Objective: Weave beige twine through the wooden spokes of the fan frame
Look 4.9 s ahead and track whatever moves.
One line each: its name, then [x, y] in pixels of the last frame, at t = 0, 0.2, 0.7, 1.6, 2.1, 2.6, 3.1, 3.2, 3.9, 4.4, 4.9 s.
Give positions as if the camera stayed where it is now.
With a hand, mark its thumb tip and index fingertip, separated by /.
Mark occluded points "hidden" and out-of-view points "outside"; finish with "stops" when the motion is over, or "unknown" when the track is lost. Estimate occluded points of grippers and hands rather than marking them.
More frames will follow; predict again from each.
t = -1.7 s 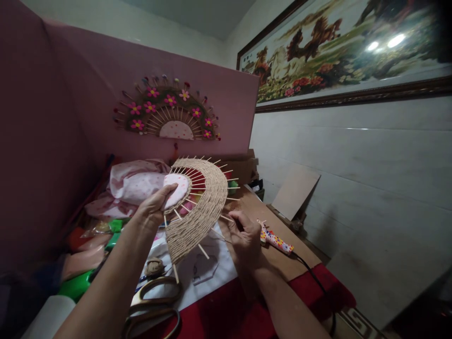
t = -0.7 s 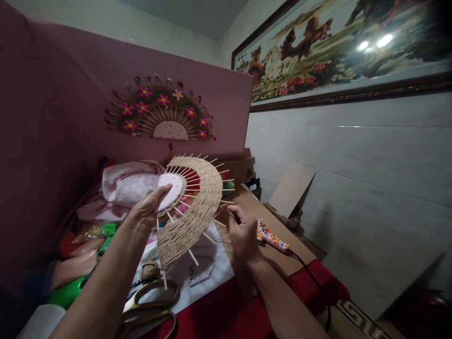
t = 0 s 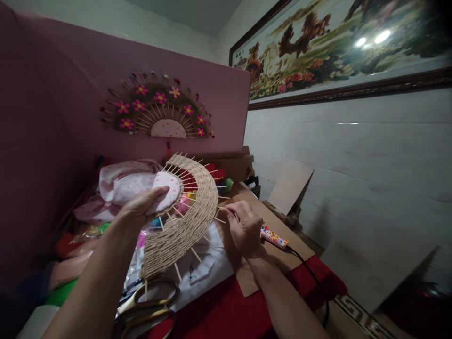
woven fan frame with wooden spokes: [184, 207] [184, 208] [182, 211] [180, 215] [179, 220] [180, 224] [191, 237] [192, 238] [191, 231] [190, 233] [189, 236]
beige twine strand: [223, 208] [223, 209] [223, 208] [226, 206] [227, 206] [226, 208] [225, 212] [226, 213] [227, 216] [227, 217] [223, 219]
left hand: [170, 192]/[173, 191] [171, 193]/[174, 191] [169, 193]/[173, 191] [169, 194]/[173, 191] [170, 199]/[172, 199] [175, 201]/[176, 204] [183, 213]/[180, 220] [182, 213]/[173, 221] [231, 224]/[232, 226] [228, 221]/[228, 225] [223, 226]/[224, 227]
right hand: [226, 210]/[224, 210] [226, 210]/[223, 210] [224, 211]/[221, 214] [228, 205]/[226, 208] [229, 205]/[231, 208] [229, 207]/[230, 210] [223, 216]/[226, 218] [222, 217]/[225, 219] [228, 216]/[228, 217] [232, 218]/[227, 219] [227, 222]/[223, 227]

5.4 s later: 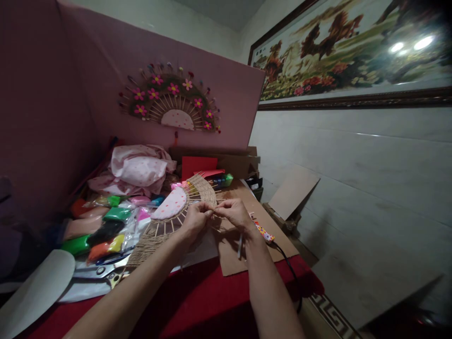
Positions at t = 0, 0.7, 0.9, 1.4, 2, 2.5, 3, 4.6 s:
left hand: [215, 213]/[213, 213] [216, 209]/[212, 213] [214, 208]/[211, 212] [212, 212]/[213, 212] [210, 208]/[208, 211] [213, 211]/[210, 222] [213, 216]/[212, 222] [206, 209]/[203, 224]

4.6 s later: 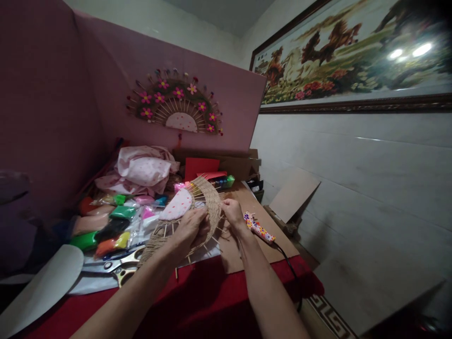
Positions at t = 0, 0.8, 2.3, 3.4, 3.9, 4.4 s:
woven fan frame with wooden spokes: [187, 218] [191, 216] [188, 220] [168, 220] [169, 221] [167, 225]
beige twine strand: [218, 206] [215, 229] [221, 204] [215, 199] stops
left hand: [210, 208]/[206, 222] [203, 251]/[202, 249] [184, 208]/[178, 206] [154, 204]/[161, 202] [155, 205]/[159, 201] [156, 207]/[159, 206]
right hand: [219, 204]/[218, 209] [221, 203]/[219, 207] [222, 203]/[220, 206] [221, 197]/[220, 200] [214, 199]/[214, 204] [220, 195]/[224, 201]

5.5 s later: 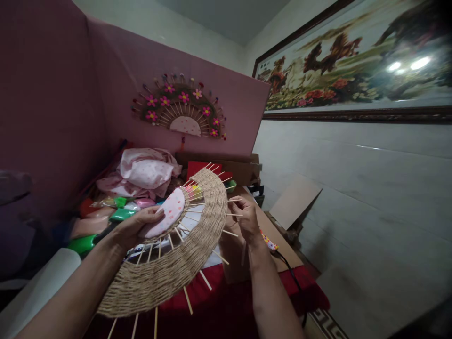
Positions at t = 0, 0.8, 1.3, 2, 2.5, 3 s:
woven fan frame with wooden spokes: [181, 234] [182, 242] [185, 247] [184, 248] [185, 250] [189, 255]
beige twine strand: [230, 202] [235, 202] [237, 200] [237, 199] [238, 201] [245, 199]
left hand: [169, 216]/[174, 212] [169, 226]/[177, 224] [167, 228]/[180, 220] [169, 229]/[181, 222] [170, 233]/[179, 223] [174, 236]/[183, 228]
right hand: [227, 201]/[226, 204] [239, 195]/[241, 199] [237, 198]/[236, 203] [237, 197]/[239, 199] [240, 197]/[241, 199] [246, 195]/[249, 199]

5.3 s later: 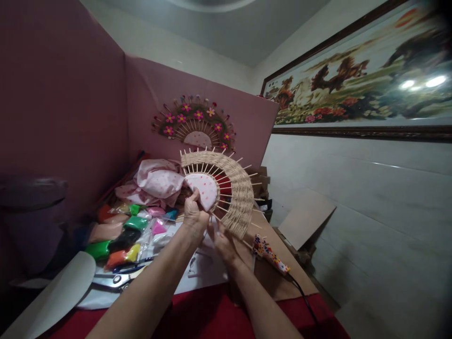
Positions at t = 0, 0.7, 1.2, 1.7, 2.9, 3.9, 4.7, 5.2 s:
woven fan frame with wooden spokes: [220, 188] [235, 189] [236, 193] [235, 192] [238, 196] [246, 195] [245, 195] [241, 197]
beige twine strand: hidden [205, 226] [161, 213] [175, 201] [183, 212] [182, 213] [184, 215] [181, 218]
left hand: [201, 188]/[202, 181] [216, 230]/[214, 230] [146, 213]/[154, 209] [167, 199]/[179, 197] [173, 215]/[183, 212] [179, 214]/[180, 211] [182, 218]/[187, 218] [180, 219]/[186, 221]
right hand: [215, 221]/[215, 212] [246, 210]/[243, 204] [246, 213]/[246, 208] [250, 213]/[247, 206] [244, 212]/[242, 208] [248, 212]/[247, 209] [246, 212]/[245, 209] [245, 212]/[244, 209]

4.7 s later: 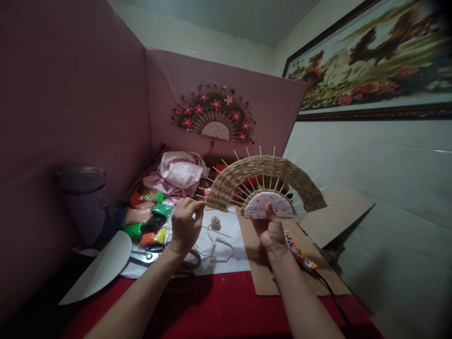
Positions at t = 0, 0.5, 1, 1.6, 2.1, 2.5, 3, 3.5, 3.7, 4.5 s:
woven fan frame with wooden spokes: [266, 186] [261, 188] [262, 188] [261, 188] [257, 189] [254, 189] [241, 189] [243, 192] [247, 190] [248, 192]
beige twine strand: [204, 203] [202, 206] [202, 205] [204, 203] [202, 202] [203, 202] [194, 200] stops
left hand: [203, 206]/[207, 206] [201, 207]/[206, 208] [202, 205]/[204, 206] [204, 205]/[206, 203] [203, 203]/[203, 202] [204, 204]/[204, 202] [197, 200]/[195, 199] [200, 202]/[197, 200] stops
right hand: [268, 203]/[266, 200] [266, 203]/[264, 200] [268, 203]/[264, 200] [268, 202]/[264, 199] [265, 203]/[262, 200] [262, 201]/[259, 200] [248, 196]/[245, 197] [253, 200]/[244, 204] [250, 202]/[245, 204] [250, 202]/[251, 206]

